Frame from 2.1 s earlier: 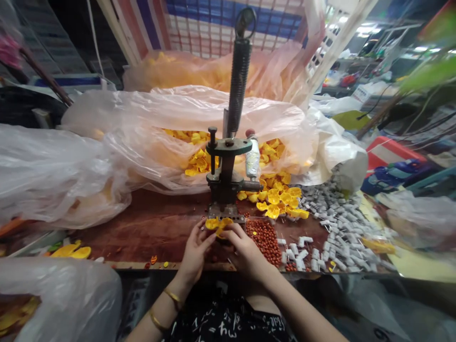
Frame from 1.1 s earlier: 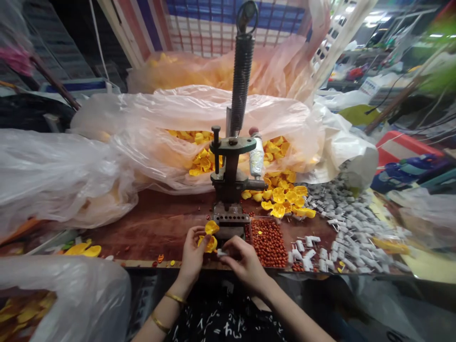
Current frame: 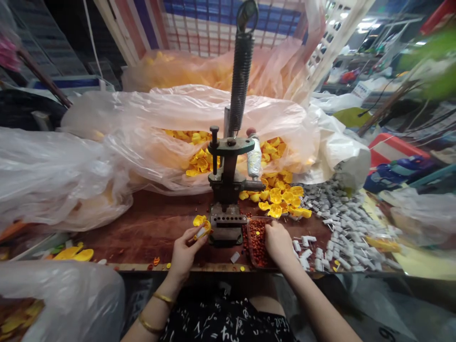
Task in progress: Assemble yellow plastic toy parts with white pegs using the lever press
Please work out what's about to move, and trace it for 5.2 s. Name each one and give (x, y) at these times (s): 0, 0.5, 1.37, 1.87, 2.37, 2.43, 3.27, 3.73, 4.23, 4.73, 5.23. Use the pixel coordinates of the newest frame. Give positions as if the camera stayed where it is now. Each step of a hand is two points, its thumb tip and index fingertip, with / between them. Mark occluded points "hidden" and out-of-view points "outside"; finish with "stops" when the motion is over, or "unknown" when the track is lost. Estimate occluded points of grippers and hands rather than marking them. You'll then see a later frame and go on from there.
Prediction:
yellow plastic toy shell: (202, 226) (212, 226) (221, 208) (221, 208) (214, 207) (214, 209) (189, 298) (188, 284) (185, 304) hidden hidden
white plastic peg part: (201, 233) (207, 230) (220, 214) (219, 214) (215, 213) (212, 213) hidden hidden hidden hidden hidden
left hand: (207, 235)/(205, 224) (210, 232)/(212, 226) (221, 217)/(225, 210) (221, 219)/(224, 219) (219, 217)/(220, 211) (217, 216)/(219, 210) (186, 291)/(191, 290) (190, 280)/(188, 285) (183, 295)/(182, 296) (143, 281)/(138, 264) (212, 251)/(208, 245)
right hand: (274, 232)/(267, 233) (218, 236)/(213, 238) (257, 163)/(254, 174) unknown

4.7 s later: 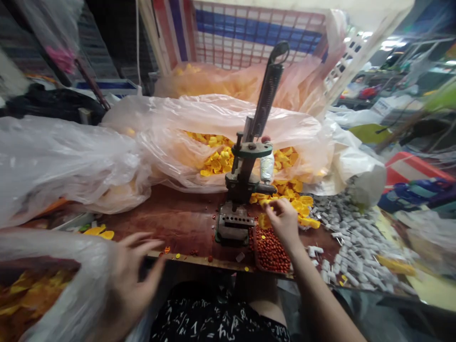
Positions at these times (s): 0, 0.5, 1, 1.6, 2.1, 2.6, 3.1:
white plastic peg part: hidden hidden (302, 229) (233, 245) (225, 242) (230, 236) (215, 227)
left hand: (162, 258)/(160, 242) (220, 244)/(217, 239) (216, 245)/(212, 226) (216, 243)/(217, 227) (215, 241)/(218, 224) (220, 241)/(231, 231) (218, 228)/(216, 223)
right hand: (261, 206)/(261, 211) (316, 244)/(309, 243) (299, 232)/(297, 229) (233, 232)/(240, 241) (227, 229)/(235, 239) (247, 232)/(245, 237) (272, 239)/(268, 240)

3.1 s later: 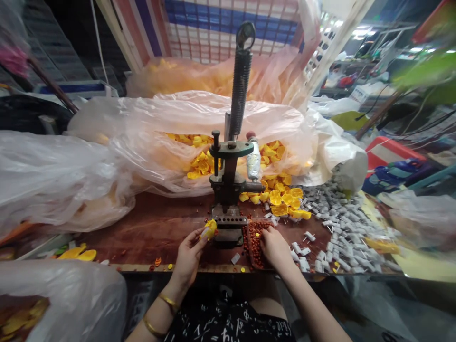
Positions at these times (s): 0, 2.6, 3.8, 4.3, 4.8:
yellow plastic toy shell: hidden hidden (211, 234) (199, 226) (209, 231)
white plastic peg part: hidden hidden (212, 246) (202, 236) (204, 237)
right hand: (266, 238)/(262, 238) (266, 204)/(263, 205) (213, 252)/(213, 251) (266, 236)/(260, 236) (262, 235)/(259, 235)

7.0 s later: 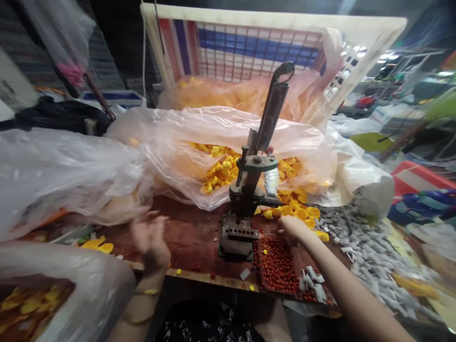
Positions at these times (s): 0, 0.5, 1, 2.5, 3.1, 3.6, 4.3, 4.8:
wrapped press lever with red knob: (271, 177) (271, 177) (271, 177) (271, 177) (271, 177) (271, 177) (271, 177) (308, 182)
yellow plastic toy shell: hidden (200, 192) (219, 257) (231, 243) (225, 239) (224, 240) (231, 218) (236, 222)
right hand: (280, 230)/(283, 231) (275, 233)/(278, 231) (232, 254)/(229, 250) (235, 250)/(237, 247) (253, 252)/(251, 253) (229, 251)/(226, 251) (258, 211)/(257, 216) (304, 172)/(297, 162)

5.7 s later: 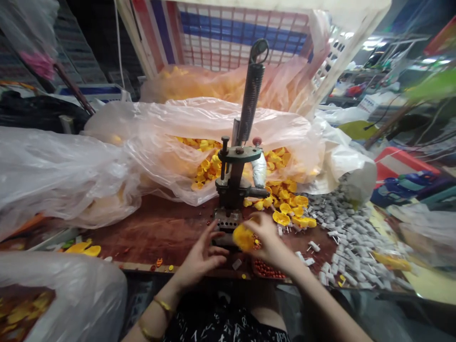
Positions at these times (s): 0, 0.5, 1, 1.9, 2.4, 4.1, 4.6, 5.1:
wrapped press lever with red knob: (259, 165) (259, 165) (259, 165) (259, 165) (259, 165) (259, 165) (274, 145) (259, 167)
yellow plastic toy shell: (246, 237) (219, 238) (220, 238) (221, 234) (206, 227) (227, 214) (220, 214) hidden
white plastic peg part: hidden hidden (223, 258) (219, 246) (204, 234) (226, 219) (221, 217) hidden
left hand: (226, 257)/(221, 225) (226, 253)/(220, 239) (219, 254)/(217, 235) (209, 253)/(219, 236) (211, 235)/(207, 228) (225, 223)/(230, 219) (226, 220)/(227, 216) (161, 241)/(159, 226)
right hand: (248, 244)/(243, 219) (264, 208)/(264, 208) (228, 257)/(225, 258) (229, 247)/(225, 250) (250, 218)/(247, 214) (271, 150)/(264, 159) (290, 130)/(265, 140) (261, 213)/(261, 203)

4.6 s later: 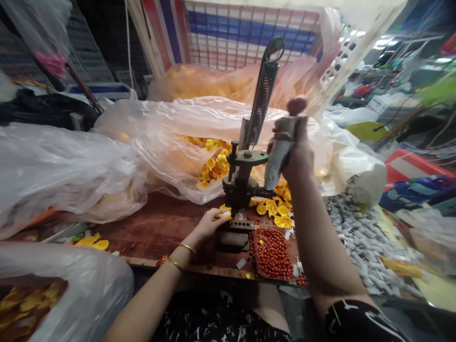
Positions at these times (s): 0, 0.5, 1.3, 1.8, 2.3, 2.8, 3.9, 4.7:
wrapped press lever with red knob: (283, 144) (266, 166) stops
yellow plastic toy shell: hidden hidden (246, 253) (233, 244) (227, 239) (230, 235) (223, 227) (231, 212)
white plastic peg part: hidden hidden hidden (243, 253) hidden hidden (218, 230) (229, 217)
left hand: (231, 219)/(232, 215) (169, 237)/(166, 222) (234, 256)/(244, 236) (238, 254)/(228, 227) (228, 253)/(223, 232) (230, 253)/(236, 237) (220, 232)/(224, 229) (230, 220)/(234, 218)
right hand: (301, 129)/(273, 139) (265, 212)/(266, 203) (318, 241)/(318, 241) (242, 257)/(244, 250) (227, 257)/(227, 266) (235, 259)/(229, 258) (230, 237)/(228, 235) (283, 151)/(273, 157)

